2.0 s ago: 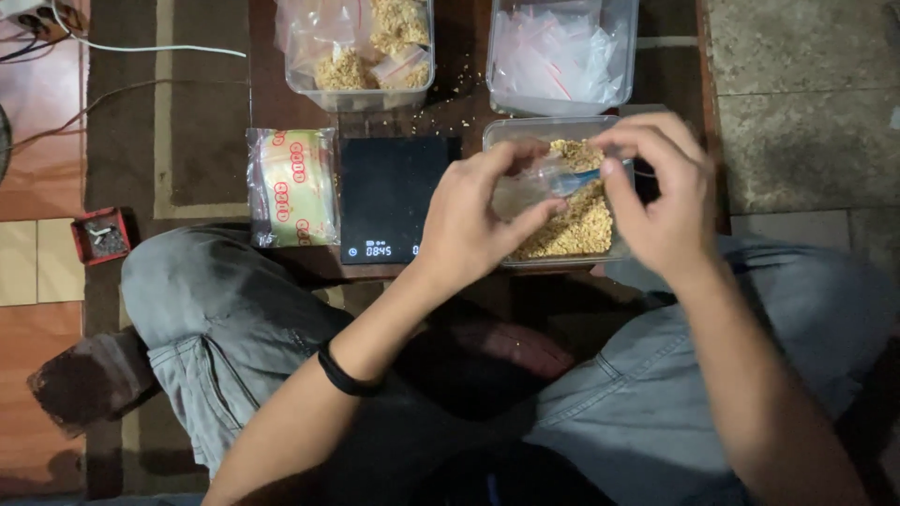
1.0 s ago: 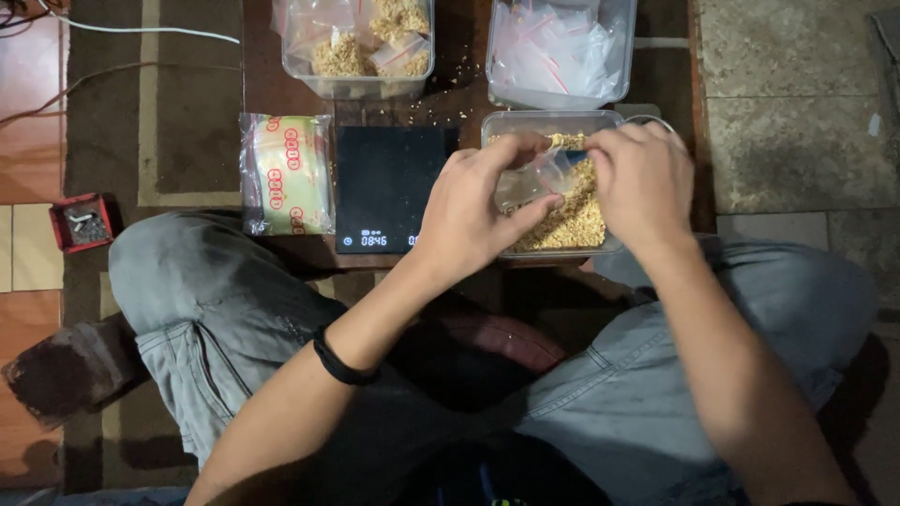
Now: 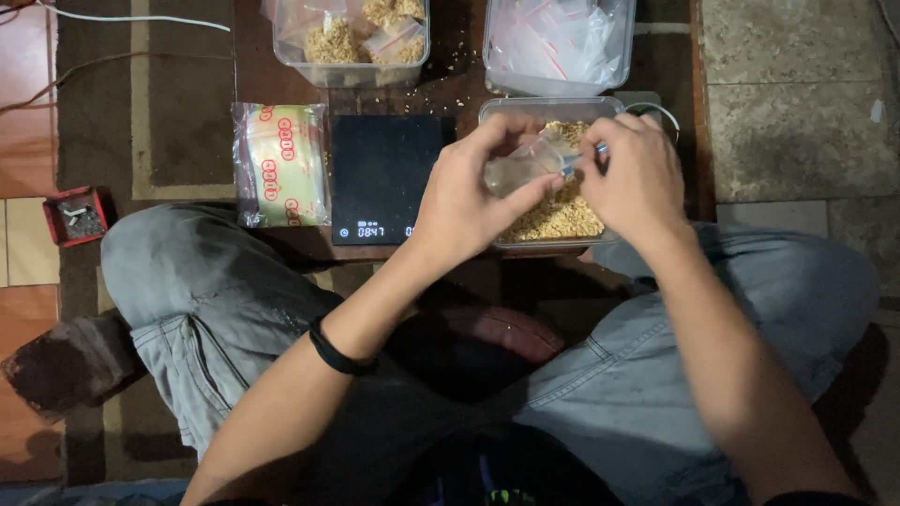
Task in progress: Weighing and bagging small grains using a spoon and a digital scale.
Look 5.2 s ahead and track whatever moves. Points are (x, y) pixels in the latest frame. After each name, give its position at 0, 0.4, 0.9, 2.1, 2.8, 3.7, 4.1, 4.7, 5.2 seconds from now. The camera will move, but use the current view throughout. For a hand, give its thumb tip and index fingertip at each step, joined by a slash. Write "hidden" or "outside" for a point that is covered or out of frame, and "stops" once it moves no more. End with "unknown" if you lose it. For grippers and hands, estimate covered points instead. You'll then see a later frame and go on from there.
blue plastic spoon: (585, 157) (626, 129) (618, 141) (608, 166) (608, 144) (609, 174) (623, 143) (622, 154) (587, 180)
small clear zip bag: (525, 167) (532, 164) (546, 174) (539, 165) (545, 177) (541, 173) (543, 180) (537, 170) (537, 163)
left hand: (559, 187)/(542, 132) (566, 185)/(539, 105) (569, 198)/(552, 121) (560, 187)/(543, 126) (560, 204)/(548, 136) (554, 196)/(546, 138) (561, 209)/(550, 154) (549, 193)/(543, 146) (553, 181)/(543, 129)
right hand: (588, 162)/(592, 162) (654, 123)/(650, 128) (639, 136)/(636, 134) (619, 156)/(618, 155) (634, 135)/(630, 131) (626, 159)/(620, 163) (654, 133)/(648, 131) (648, 149)/(645, 144) (599, 175)/(594, 171)

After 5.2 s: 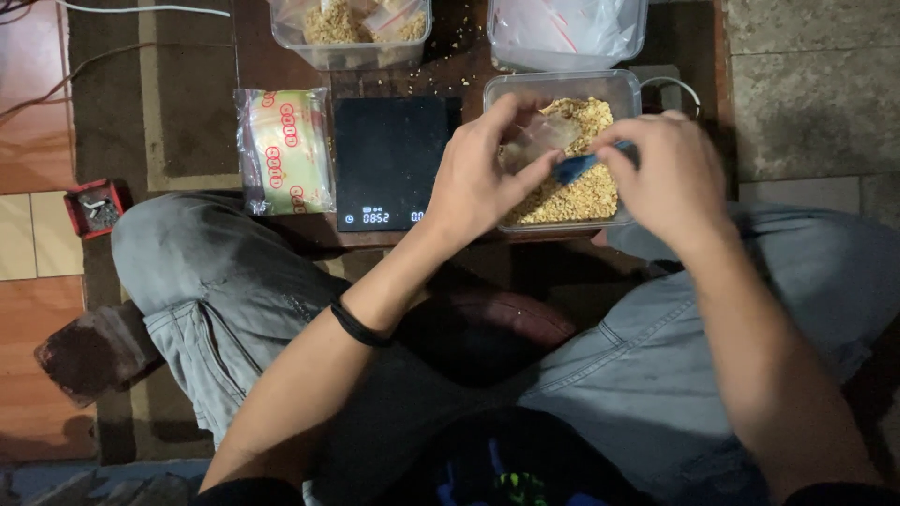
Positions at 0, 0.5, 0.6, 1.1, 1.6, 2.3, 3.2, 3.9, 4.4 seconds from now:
blue plastic spoon: (593, 159) (622, 140) (645, 128) (606, 117) (585, 181) (638, 124) (572, 175) (644, 131) (652, 113)
left hand: (555, 161)/(543, 106) (550, 171)/(541, 103) (545, 181)/(548, 107) (555, 174)/(545, 100) (552, 159)/(539, 101) (561, 187)/(553, 107) (552, 163)/(542, 103) (556, 183)/(548, 104) (550, 168)/(540, 102)
right hand: (606, 154)/(601, 150) (645, 135)/(641, 132) (672, 121)/(664, 119) (637, 103)/(633, 107) (603, 177)/(597, 174) (663, 111)/(657, 112) (585, 172)/(581, 166) (674, 124)/(663, 124) (679, 103)/(680, 106)

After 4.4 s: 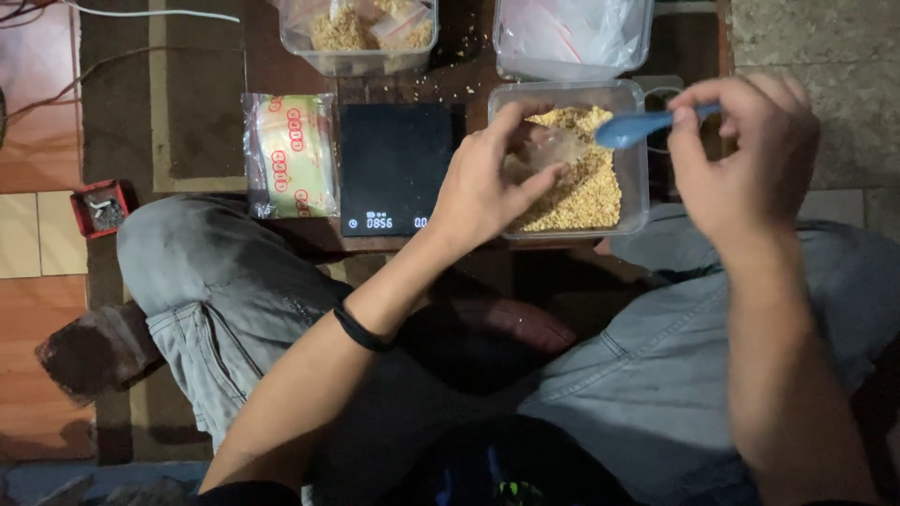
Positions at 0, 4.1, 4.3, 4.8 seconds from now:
blue plastic spoon: (657, 121) (609, 197) (609, 197) (601, 177)
small clear zip bag: (546, 152) (547, 152) (547, 153) (536, 134)
left hand: (556, 174)/(547, 109) (565, 170)/(552, 109) (563, 173)/(548, 108) (556, 152)/(535, 87)
right hand: (684, 112)/(685, 115) outside/(896, 387) (661, 180)/(669, 176) (619, 181)/(627, 171)

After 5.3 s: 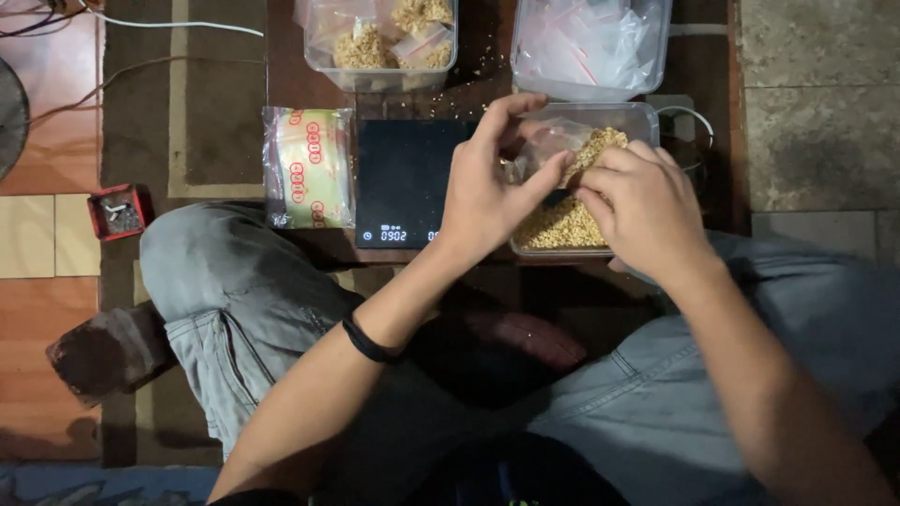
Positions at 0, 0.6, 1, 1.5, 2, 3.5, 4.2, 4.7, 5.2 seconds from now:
blue plastic spoon: (607, 189) (601, 181) (660, 147) (646, 147) (593, 200) (642, 170) (630, 181) (620, 161) (627, 196)
small clear zip bag: (548, 146) (552, 151) (561, 173) (555, 172) (560, 163) (558, 169) (559, 175) (563, 187) (557, 168)
left hand: (565, 165)/(541, 101) (568, 172)/(546, 103) (565, 201)/(566, 124) (561, 198)/(560, 125) (566, 179)/(559, 112) (565, 186)/(562, 120) (565, 196)/(562, 117) (577, 212)/(573, 120) (565, 192)/(570, 124)
right hand: (583, 193)/(588, 191) (615, 174)/(615, 176) (684, 142)/(682, 147) (674, 139)/(670, 138) (611, 192)/(603, 196) (663, 161)/(656, 160) (649, 173)/(644, 177) (636, 155)/(634, 145) (637, 185)/(638, 179)

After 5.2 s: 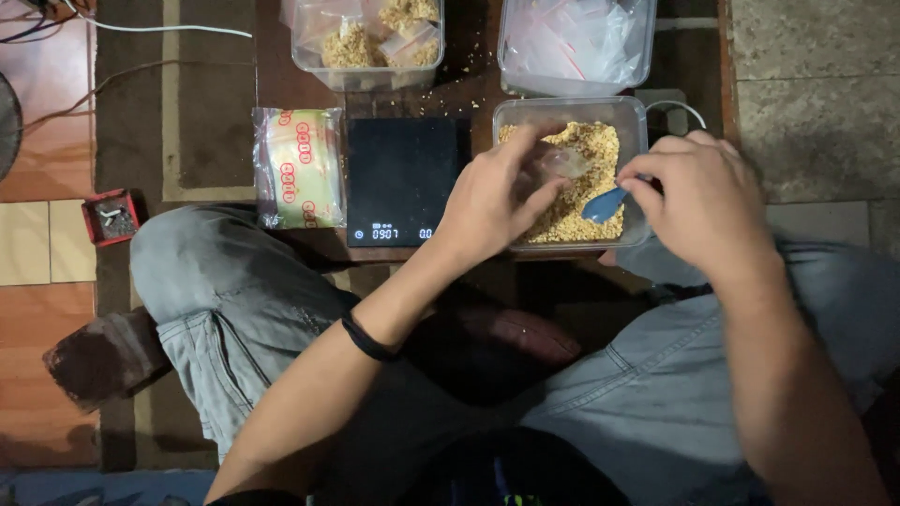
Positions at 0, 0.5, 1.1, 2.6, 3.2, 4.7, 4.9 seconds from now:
blue plastic spoon: (620, 194) (606, 200) (625, 149) (646, 147) (621, 171) (642, 148) (612, 169)
left hand: (558, 190)/(562, 123) (563, 197)/(562, 135) (567, 208)/(558, 133) (561, 209)/(562, 130) (553, 190)/(557, 129) (549, 188)/(553, 120) (559, 174)/(544, 103)
right hand: (630, 183)/(632, 177) (620, 187)/(618, 189) (650, 142)/(650, 141) (673, 144)/(666, 141) (646, 170)/(638, 164) (669, 142)/(664, 136) (635, 164)/(630, 161)

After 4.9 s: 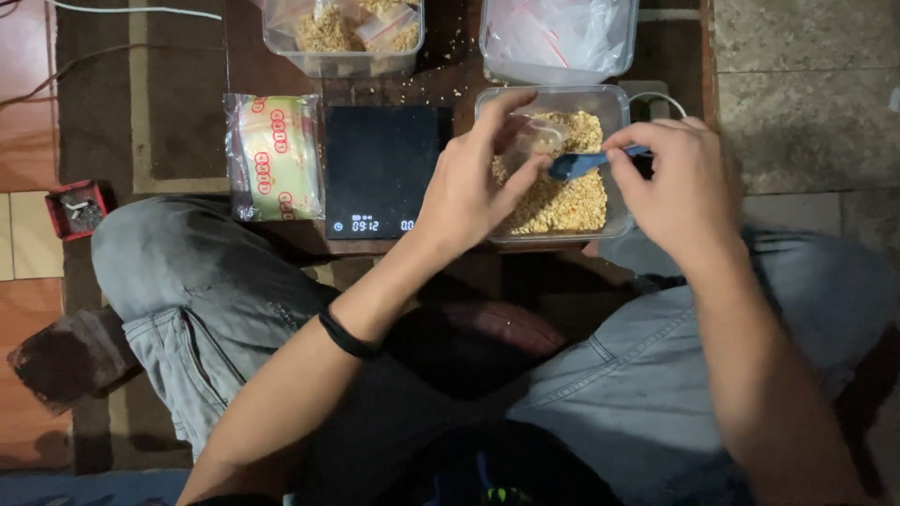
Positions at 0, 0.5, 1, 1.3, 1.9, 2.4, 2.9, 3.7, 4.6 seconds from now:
blue plastic spoon: (596, 160) (588, 168) (605, 159) (645, 138) (584, 157) (605, 185) (586, 192) (589, 148) (571, 185)
small clear zip bag: (532, 143) (536, 152) (537, 154) (539, 162) (548, 173) (538, 158) (537, 159) (542, 172) (533, 152)
left hand: (544, 165)/(529, 92) (543, 174)/(533, 97) (539, 176)/(531, 139) (537, 189)/(524, 153) (563, 200)/(538, 154) (550, 178)/(528, 143) (545, 179)/(531, 140) (566, 199)/(539, 154) (546, 170)/(528, 132)
right hand: (618, 156)/(614, 153) (609, 166)/(605, 160) (638, 156)/(625, 154) (672, 135)/(660, 131) (607, 155)/(601, 144) (620, 177)/(618, 170) (604, 183)/(594, 183) (619, 147)/(609, 133) (588, 182)/(581, 179)

